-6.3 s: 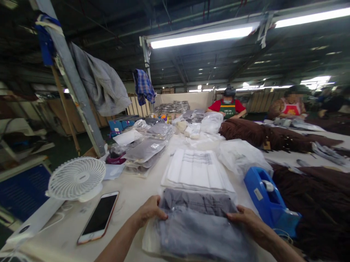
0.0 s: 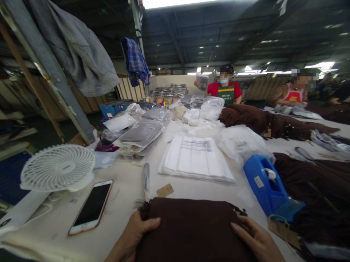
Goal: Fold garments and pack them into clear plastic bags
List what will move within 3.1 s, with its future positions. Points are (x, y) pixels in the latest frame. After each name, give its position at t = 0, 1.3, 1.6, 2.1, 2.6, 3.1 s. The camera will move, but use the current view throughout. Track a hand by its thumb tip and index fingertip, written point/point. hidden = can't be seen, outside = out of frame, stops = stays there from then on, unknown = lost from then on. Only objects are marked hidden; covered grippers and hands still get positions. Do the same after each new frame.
brown fringed fabric bag: (192, 231) (193, 230) (193, 225) (192, 222) (195, 233) (200, 172)
left hand: (163, 218)/(163, 203) (133, 249)/(149, 229) (151, 247)/(172, 230) (176, 202)/(180, 185) (166, 221)/(167, 208) (164, 159)/(165, 160)

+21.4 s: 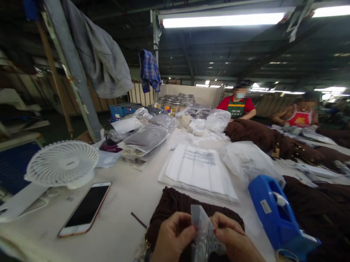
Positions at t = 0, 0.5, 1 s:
clear plastic bag: (203, 234) (198, 240) (197, 248)
left hand: (195, 227)/(192, 223) (197, 226)/(193, 235) (183, 227)/(178, 230)

